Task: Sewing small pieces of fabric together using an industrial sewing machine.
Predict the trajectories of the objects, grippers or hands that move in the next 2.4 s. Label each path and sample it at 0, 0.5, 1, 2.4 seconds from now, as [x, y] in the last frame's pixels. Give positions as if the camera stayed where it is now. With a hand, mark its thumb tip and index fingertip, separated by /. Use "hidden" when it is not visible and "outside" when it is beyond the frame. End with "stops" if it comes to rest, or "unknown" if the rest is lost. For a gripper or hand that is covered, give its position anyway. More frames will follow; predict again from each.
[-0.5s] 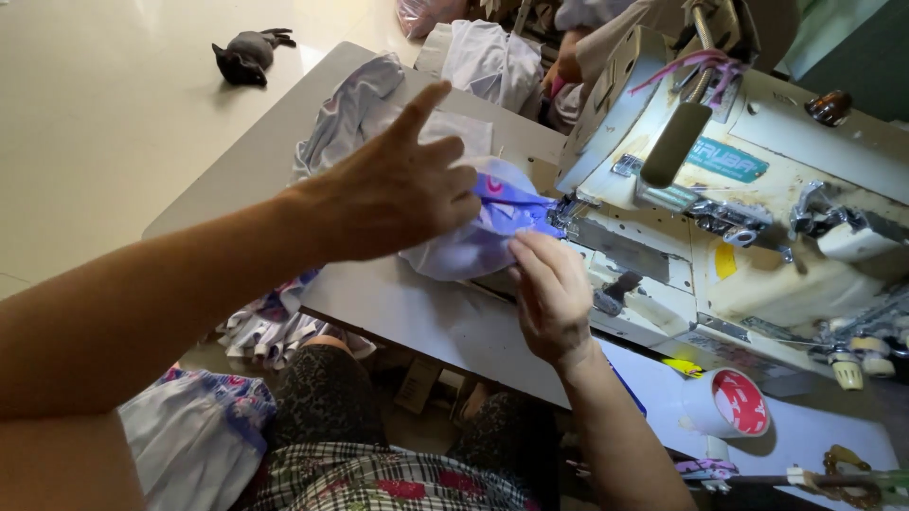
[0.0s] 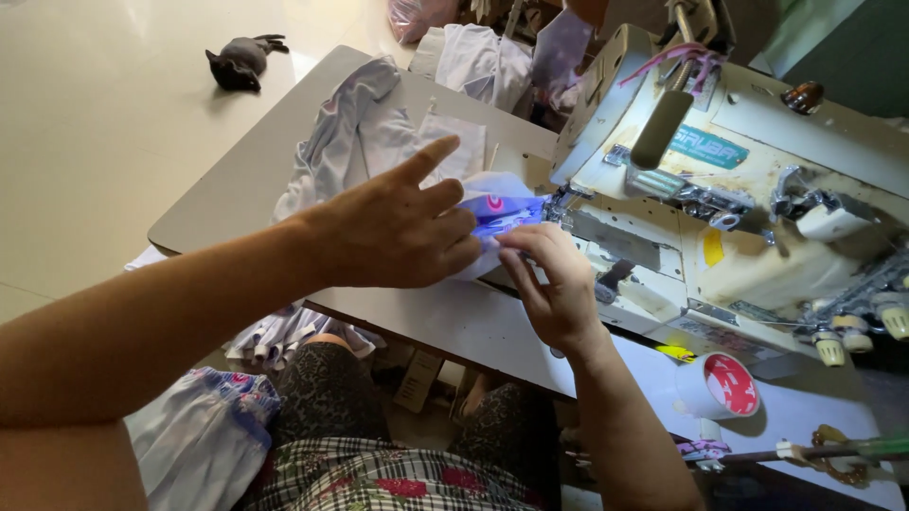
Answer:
white fabric piece with blue floral cuff: [490, 210] [510, 230] [511, 231] [487, 192]
left hand: [468, 221]/[447, 244] [521, 324]/[535, 290] [519, 324]/[543, 269] [347, 145]/[336, 108]
right hand: [505, 252]/[496, 245] [515, 339]/[523, 331] [528, 336]/[537, 338] [528, 262]/[538, 241]

